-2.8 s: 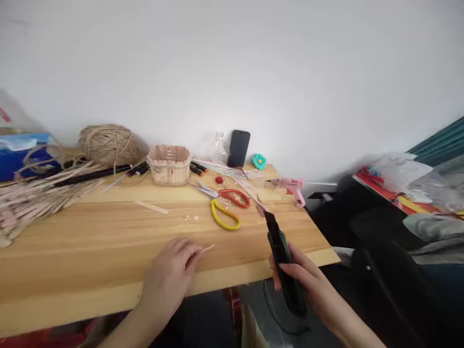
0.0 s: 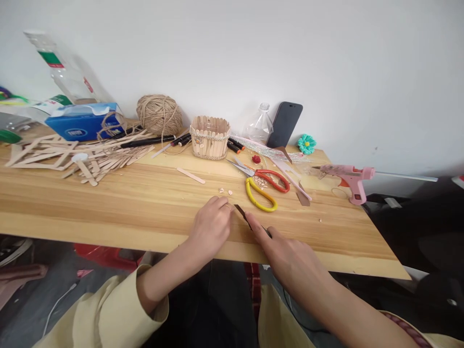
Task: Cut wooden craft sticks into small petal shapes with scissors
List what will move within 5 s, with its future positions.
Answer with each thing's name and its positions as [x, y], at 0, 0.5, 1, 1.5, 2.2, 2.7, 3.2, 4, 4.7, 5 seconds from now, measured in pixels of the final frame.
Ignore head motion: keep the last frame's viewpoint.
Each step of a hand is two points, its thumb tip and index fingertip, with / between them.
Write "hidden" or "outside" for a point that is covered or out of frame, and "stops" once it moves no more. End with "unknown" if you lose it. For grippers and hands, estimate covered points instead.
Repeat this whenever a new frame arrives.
dark green utility knife: [261, 231] [261, 231] [260, 229] [260, 227] [255, 222] [256, 222] [255, 222] [259, 227] [303, 216] [301, 208]
right hand: [277, 248]/[248, 215] [279, 249]/[248, 215] [278, 248]/[248, 214] [276, 248]/[248, 213] [268, 240]/[244, 208] [269, 242]/[245, 208] [269, 241]/[243, 207] [276, 251]/[247, 213] [302, 219]/[305, 192] [297, 207]/[301, 193]

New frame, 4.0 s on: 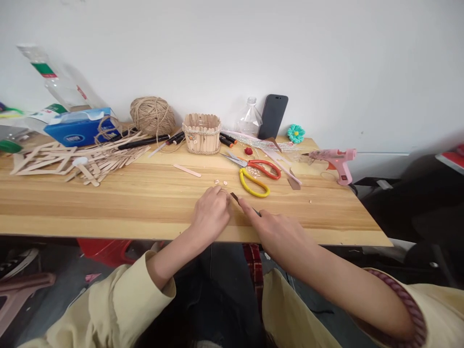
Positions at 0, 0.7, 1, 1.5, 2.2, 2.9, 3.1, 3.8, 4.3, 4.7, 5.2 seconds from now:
dark green utility knife: [257, 215] [297, 200] [295, 194] [306, 187] stops
scissors with red and yellow handles: [250, 169] [250, 169] [250, 169] [247, 169] [284, 115] [294, 184] [300, 180] [269, 149] [237, 139] stops
wooden craft stick: [226, 198] [229, 198] [229, 196] [214, 185] [204, 183] [219, 178] [219, 174] [220, 134] [212, 121] [215, 127] [215, 127]
left hand: [223, 198]/[229, 206] [226, 197]/[228, 201] [228, 195]/[227, 200] [213, 186]/[209, 190] [206, 184]/[208, 183] [223, 180]/[223, 183] [224, 176]/[221, 180] [223, 130]/[221, 141] [217, 115]/[216, 126] [219, 121]/[219, 133] [219, 122]/[217, 134]
right hand: [269, 229]/[242, 199] [292, 200]/[293, 175] [287, 190]/[291, 178] [255, 179]/[255, 170] [270, 130]/[277, 122] [292, 188]/[298, 186] [297, 186]/[303, 184] [260, 157]/[270, 164] [229, 152]/[233, 159] [228, 149]/[229, 156] [226, 150]/[231, 162]

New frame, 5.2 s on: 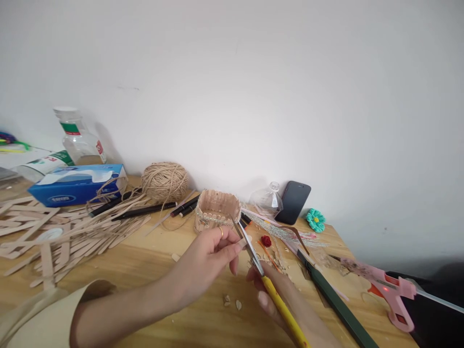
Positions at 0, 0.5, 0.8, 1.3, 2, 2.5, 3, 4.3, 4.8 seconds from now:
scissors with red and yellow handles: [265, 280] [267, 283] [267, 283] [267, 282] [269, 287] [271, 293] [274, 303] hidden [289, 286]
wooden craft stick: [239, 246] [239, 247] [238, 247] [239, 247] [242, 256] [244, 261] [246, 269] [194, 251] [194, 251]
left hand: [245, 242]/[240, 256] [245, 242]/[238, 260] [244, 243]/[237, 260] [246, 243]/[240, 259] [249, 253]/[245, 266] [253, 258]/[244, 268] [257, 265]/[247, 276] [119, 236]/[125, 238] [118, 243]/[116, 246]
right hand: [251, 289]/[249, 287] [255, 287]/[260, 298] [252, 287]/[260, 300] [252, 293]/[253, 294] [257, 295]/[259, 302] [255, 300]/[267, 313] [259, 315]/[264, 316] unknown

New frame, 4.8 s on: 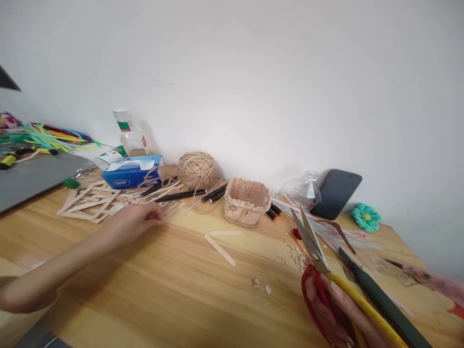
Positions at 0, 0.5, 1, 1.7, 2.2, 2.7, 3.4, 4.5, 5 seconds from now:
scissors with red and yellow handles: [331, 282] [327, 273] [325, 270] [318, 268] [311, 277] [309, 275] [305, 278] hidden hidden
small wooden petal piece: [162, 217] [284, 263] [291, 269] [287, 272] [278, 224] [280, 232] [283, 231] [284, 235] [283, 235]
left hand: [162, 220]/[160, 223] [284, 263]/[284, 258] [293, 271]/[288, 266] [286, 275]/[284, 276] [279, 220]/[274, 225] [280, 228]/[277, 233] [283, 231]/[279, 235] [285, 234]/[282, 238] [284, 235]/[280, 237]
right hand: [316, 272]/[319, 308] [292, 283]/[292, 272] [291, 272]/[302, 266] [289, 274]/[296, 265] [288, 287]/[293, 287] [290, 284]/[293, 288] [284, 283]/[293, 283] unknown

